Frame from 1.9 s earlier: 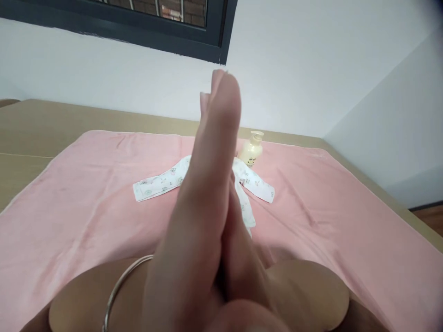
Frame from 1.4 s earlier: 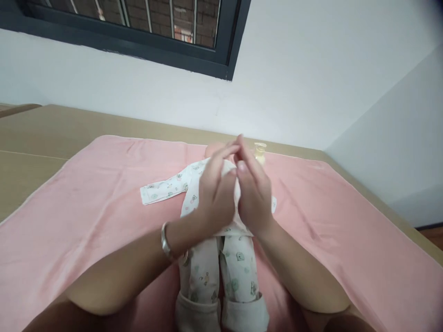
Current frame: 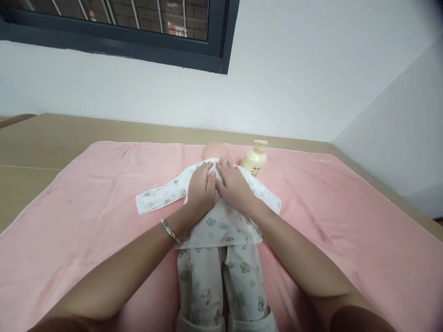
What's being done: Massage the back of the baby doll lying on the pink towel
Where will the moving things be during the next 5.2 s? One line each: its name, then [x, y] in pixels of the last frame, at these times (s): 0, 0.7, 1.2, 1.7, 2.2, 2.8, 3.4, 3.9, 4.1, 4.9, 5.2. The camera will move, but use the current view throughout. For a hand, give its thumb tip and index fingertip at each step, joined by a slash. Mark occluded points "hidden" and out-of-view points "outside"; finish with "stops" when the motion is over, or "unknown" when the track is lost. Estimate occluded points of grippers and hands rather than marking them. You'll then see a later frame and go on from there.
left hand: [211, 173]/[216, 166] [212, 173]/[213, 167] [213, 176]/[211, 174] [213, 175]/[210, 177] [212, 173]/[210, 166] [211, 172]/[207, 178] [211, 174]/[208, 181] [211, 171]/[209, 179] [214, 172]/[209, 177] [214, 173]/[210, 179] [215, 180]/[213, 180]
right hand: [215, 178]/[215, 165] [222, 174]/[225, 163] [221, 174]/[224, 165] [220, 174]/[224, 168] [220, 173]/[223, 171] [220, 179]/[225, 180] [221, 175]/[224, 178] [223, 177]/[224, 184] [222, 171]/[226, 180] [222, 178]/[226, 183] [224, 173]/[226, 176]

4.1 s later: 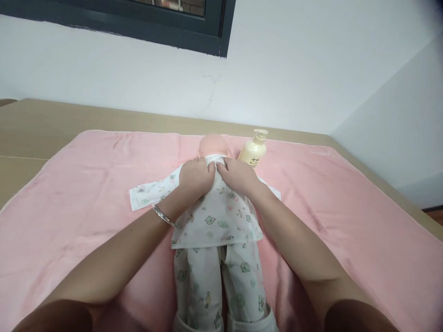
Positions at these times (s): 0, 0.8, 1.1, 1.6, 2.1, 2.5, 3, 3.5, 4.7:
left hand: [210, 163]/[205, 168] [210, 165]/[206, 171] [211, 172]/[210, 171] [211, 171]/[207, 177] [210, 165]/[207, 173] [209, 167]/[210, 166] [204, 164]/[209, 160] [206, 167]/[209, 160] [206, 169]/[212, 162]
right hand: [219, 162]/[223, 172] [218, 170]/[222, 174] [220, 164]/[223, 167] [219, 168]/[221, 169] [217, 175]/[219, 172] [217, 165]/[219, 165] [213, 173]/[209, 160] [215, 170]/[210, 158] [214, 173]/[208, 164]

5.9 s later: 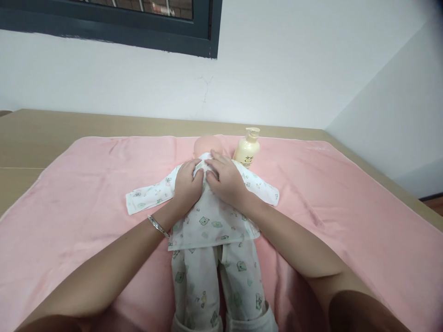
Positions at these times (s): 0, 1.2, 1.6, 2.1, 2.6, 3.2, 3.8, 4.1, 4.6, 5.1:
right hand: [211, 171]/[203, 162] [210, 169]/[213, 156] [210, 169]/[216, 158] [210, 171]/[214, 158] [203, 190]/[201, 171] [200, 195]/[197, 173] [202, 191]/[196, 172] [203, 179]/[198, 171] [211, 165]/[217, 157] [212, 167]/[218, 161]

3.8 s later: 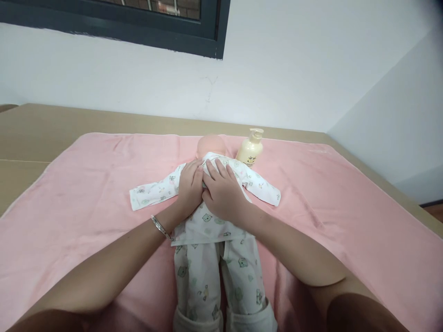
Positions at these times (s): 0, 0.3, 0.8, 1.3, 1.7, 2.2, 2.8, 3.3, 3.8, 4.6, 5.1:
left hand: [200, 167]/[209, 164] [201, 167]/[207, 162] [203, 170]/[203, 161] [205, 168]/[203, 162] [203, 162]/[204, 169] [207, 171]/[206, 169] [207, 169]/[207, 171] [206, 168]/[206, 172] [209, 170]/[208, 175] [206, 165]/[206, 172] [207, 167]/[206, 172]
right hand: [205, 189]/[199, 171] [206, 178]/[201, 170] [214, 164]/[220, 157] [215, 166]/[221, 161] [212, 175]/[219, 168] [215, 163]/[220, 165] [217, 163]/[222, 167] [218, 166]/[222, 169] [217, 166]/[222, 168] stops

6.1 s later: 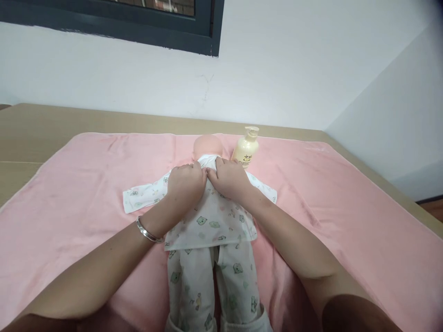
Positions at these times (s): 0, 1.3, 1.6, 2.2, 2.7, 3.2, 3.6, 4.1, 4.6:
left hand: [202, 171]/[197, 177] [199, 169]/[200, 175] [199, 167]/[199, 175] [199, 166]/[198, 173] [199, 166]/[197, 174] [199, 166]/[197, 174] [199, 166]/[199, 173] [196, 168]/[200, 161] [196, 168]/[200, 161]
right hand: [210, 168]/[216, 169] [211, 169]/[216, 167] [211, 169]/[214, 167] [211, 169]/[215, 169] [211, 169]/[215, 169] [211, 169]/[215, 168] [209, 169]/[213, 157] [210, 167]/[207, 154] [206, 172]/[204, 158]

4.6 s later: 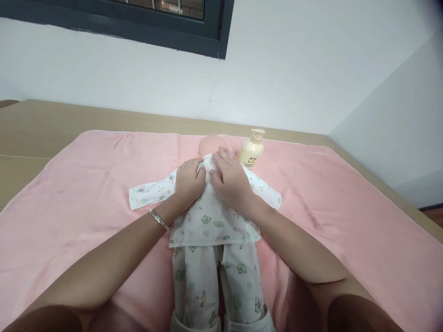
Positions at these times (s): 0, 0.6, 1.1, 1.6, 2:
left hand: [202, 168]/[206, 162] [203, 167]/[205, 162] [215, 170]/[218, 165] [225, 163]/[226, 153] [229, 158]/[231, 149]
right hand: [212, 172]/[210, 159] [210, 173]/[208, 161] [227, 159]/[227, 146] [233, 148]/[232, 141] [236, 145]/[235, 136]

